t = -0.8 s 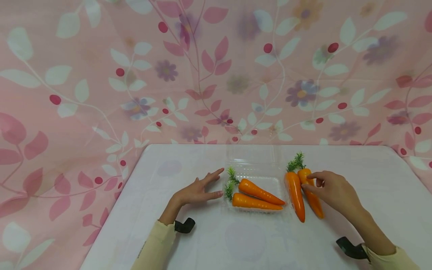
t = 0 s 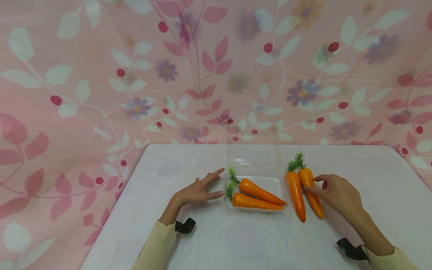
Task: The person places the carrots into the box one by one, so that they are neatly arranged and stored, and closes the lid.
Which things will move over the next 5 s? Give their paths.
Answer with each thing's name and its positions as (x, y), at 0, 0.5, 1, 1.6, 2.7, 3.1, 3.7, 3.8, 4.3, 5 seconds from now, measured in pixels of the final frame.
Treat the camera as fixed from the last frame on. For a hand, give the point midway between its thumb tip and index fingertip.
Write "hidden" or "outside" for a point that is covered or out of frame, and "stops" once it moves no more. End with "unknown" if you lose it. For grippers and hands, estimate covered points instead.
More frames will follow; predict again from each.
orange toy carrot: (311, 191) (313, 190) (315, 189) (315, 183) (313, 177) (307, 173) (297, 169) (295, 168) (287, 165) (273, 165)
right hand: (311, 188) (314, 193) (315, 192) (315, 187) (311, 179) (306, 176) (296, 173) (294, 172) (286, 170) (272, 170)

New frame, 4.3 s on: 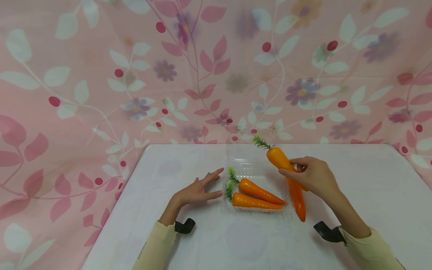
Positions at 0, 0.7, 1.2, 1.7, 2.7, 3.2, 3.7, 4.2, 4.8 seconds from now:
orange toy carrot: (285, 165) (271, 165) (266, 168) (262, 171) (260, 177) (260, 179) (259, 178) (259, 179) (258, 182)
right hand: (285, 169) (271, 170) (263, 173) (261, 176) (258, 182) (257, 183) (259, 182) (255, 178) (254, 183)

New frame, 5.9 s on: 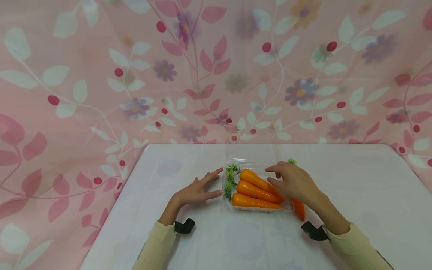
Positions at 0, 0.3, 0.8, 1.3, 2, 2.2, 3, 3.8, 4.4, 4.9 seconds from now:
orange toy carrot: (298, 206) (298, 206) (298, 206) (298, 206) (298, 206) (298, 206) (298, 206) (297, 193) (299, 193) (302, 191)
right hand: (267, 179) (271, 177) (277, 175) (285, 174) (294, 176) (295, 177) (297, 184) (296, 188) stops

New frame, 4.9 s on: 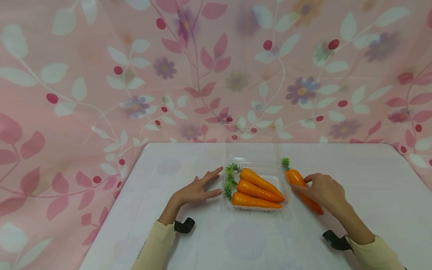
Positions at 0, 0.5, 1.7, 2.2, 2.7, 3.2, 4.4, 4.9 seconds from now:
orange toy carrot: (304, 191) (308, 187) (310, 178) (304, 176) (300, 174) (292, 173) (273, 176) (266, 178)
right hand: (299, 188) (305, 186) (306, 175) (301, 173) (296, 172) (287, 172) (268, 177) (261, 180)

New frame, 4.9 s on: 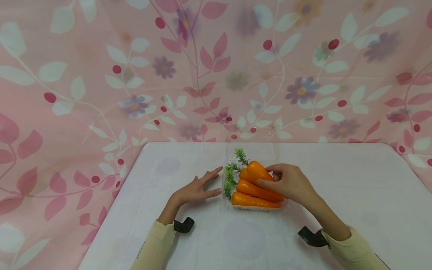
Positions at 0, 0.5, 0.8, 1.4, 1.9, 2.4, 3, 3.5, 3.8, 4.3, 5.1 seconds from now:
orange toy carrot: (265, 178) (259, 184) (258, 187) (256, 192) stops
right hand: (261, 180) (255, 186) (253, 190) (252, 197) (250, 196) (258, 190) (272, 168) (278, 150) (279, 144) (283, 141) (281, 145)

